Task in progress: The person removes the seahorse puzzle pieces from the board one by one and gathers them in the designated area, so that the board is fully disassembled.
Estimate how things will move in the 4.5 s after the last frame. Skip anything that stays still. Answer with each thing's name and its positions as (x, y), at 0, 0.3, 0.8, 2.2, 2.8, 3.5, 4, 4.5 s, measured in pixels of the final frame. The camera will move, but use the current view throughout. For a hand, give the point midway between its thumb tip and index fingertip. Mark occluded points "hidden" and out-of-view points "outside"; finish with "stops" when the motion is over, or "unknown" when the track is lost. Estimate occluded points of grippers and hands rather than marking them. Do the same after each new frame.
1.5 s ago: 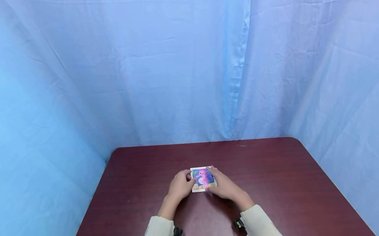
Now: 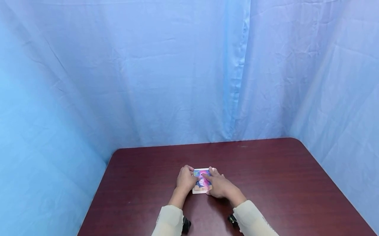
blue-green corner puzzle piece: (197, 174) (197, 173) (187, 172) (167, 175) stops
pink seahorse head puzzle piece: (203, 173) (203, 173) (203, 173) (203, 173) (203, 173) (203, 174) (203, 173) (193, 172)
left hand: (199, 173) (198, 171) (188, 169) (171, 171) (198, 173) (202, 174) (202, 172) (190, 171)

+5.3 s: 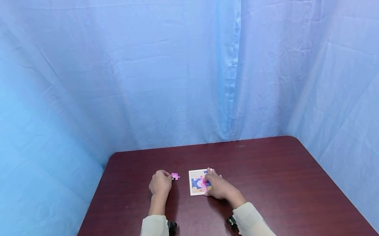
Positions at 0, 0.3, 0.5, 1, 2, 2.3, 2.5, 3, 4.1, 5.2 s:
purple-blue corner puzzle piece: (206, 172) (206, 172) (206, 172) (206, 172) (208, 175) (205, 171) (196, 169) (185, 174) hidden (184, 176)
left hand: (173, 175) (175, 175) (181, 175) (200, 175) (206, 175) (204, 172) (196, 171) (185, 175) (198, 179) (201, 182)

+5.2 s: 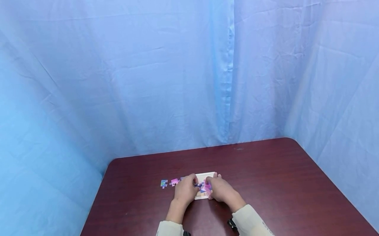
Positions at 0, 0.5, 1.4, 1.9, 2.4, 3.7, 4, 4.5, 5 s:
blue puzzle piece with pale fin: (198, 186) (186, 187) (163, 194) stops
left hand: (201, 185) (190, 183) (165, 190) (164, 191) (166, 189) (207, 184) stops

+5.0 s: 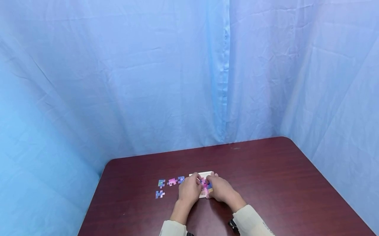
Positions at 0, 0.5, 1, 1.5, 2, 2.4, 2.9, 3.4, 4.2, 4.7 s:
pink seahorse body puzzle piece: (202, 182) (199, 182) (194, 183) (187, 184) (184, 186) (179, 189) (173, 191) stops
left hand: (204, 181) (201, 180) (197, 181) (191, 181) (187, 182) (182, 185) (175, 188) (174, 187) (200, 186) (209, 186)

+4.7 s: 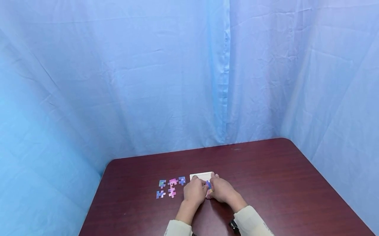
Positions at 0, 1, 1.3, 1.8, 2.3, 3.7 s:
right hand: (213, 192) (212, 188) (214, 185) stops

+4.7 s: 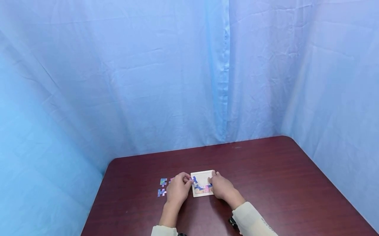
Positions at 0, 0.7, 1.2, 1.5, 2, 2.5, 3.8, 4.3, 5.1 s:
dark blue edge puzzle piece: (194, 182) (185, 188) (185, 189) (185, 189) (185, 189) hidden hidden hidden hidden
left hand: (195, 179) (186, 184) (186, 185) (186, 185) (190, 186) (202, 187) (203, 186) (201, 186) (200, 185)
right hand: (214, 182) (215, 182) (216, 182) (215, 182) (216, 182) (209, 183) (210, 188) stops

